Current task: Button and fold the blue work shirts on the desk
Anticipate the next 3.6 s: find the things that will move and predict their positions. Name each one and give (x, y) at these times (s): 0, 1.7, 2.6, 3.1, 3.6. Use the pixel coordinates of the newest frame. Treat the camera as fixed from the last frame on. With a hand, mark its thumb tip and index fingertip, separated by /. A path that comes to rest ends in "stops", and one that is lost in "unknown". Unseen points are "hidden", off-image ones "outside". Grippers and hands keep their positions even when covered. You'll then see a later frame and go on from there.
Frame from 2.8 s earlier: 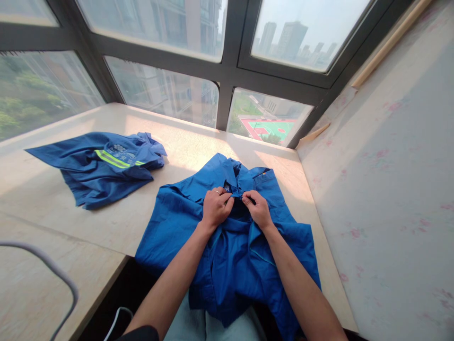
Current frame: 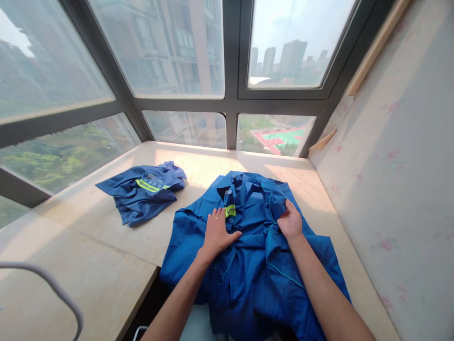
blue work shirt with reflective stripes: (250, 248) (139, 185) (143, 187) stops
left hand: (239, 230)/(228, 211) (105, 121)/(104, 128) (238, 205)/(234, 214) (248, 247)/(242, 260) (250, 247)/(244, 260)
right hand: (285, 200)/(285, 200) (287, 228)/(285, 225) (286, 225)/(284, 224) unknown

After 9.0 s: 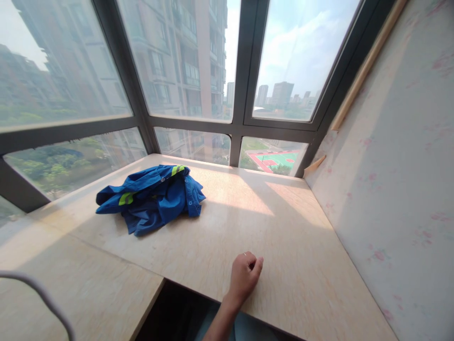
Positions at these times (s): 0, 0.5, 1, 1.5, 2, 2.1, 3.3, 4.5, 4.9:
blue work shirt with reflective stripes: (154, 195) (154, 195) (154, 195) (154, 195) (154, 195) (154, 195) (154, 195) (156, 195) (168, 165)
left hand: (260, 257)/(254, 273) (260, 261)/(252, 275) (252, 260)/(250, 275) (253, 256)/(249, 273) (254, 255)/(249, 271) (254, 255)/(249, 272) (222, 261)/(219, 278) (172, 170)/(174, 169) (196, 124)/(203, 124)

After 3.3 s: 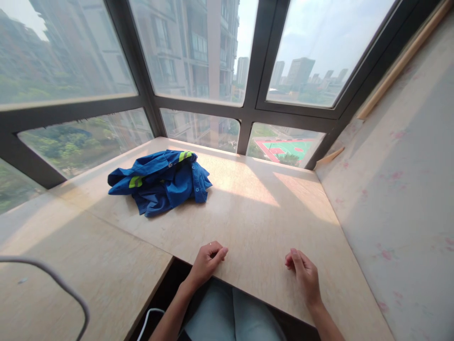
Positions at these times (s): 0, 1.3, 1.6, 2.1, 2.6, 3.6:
blue work shirt with reflective stripes: (162, 179) (163, 179) (174, 148) (272, 187) (263, 208) (255, 224)
left hand: (227, 247)/(223, 261) (179, 156)/(182, 154) (207, 108)/(215, 108) (400, 63)/(390, 69) (242, 202)/(235, 188) (208, 190)/(201, 184)

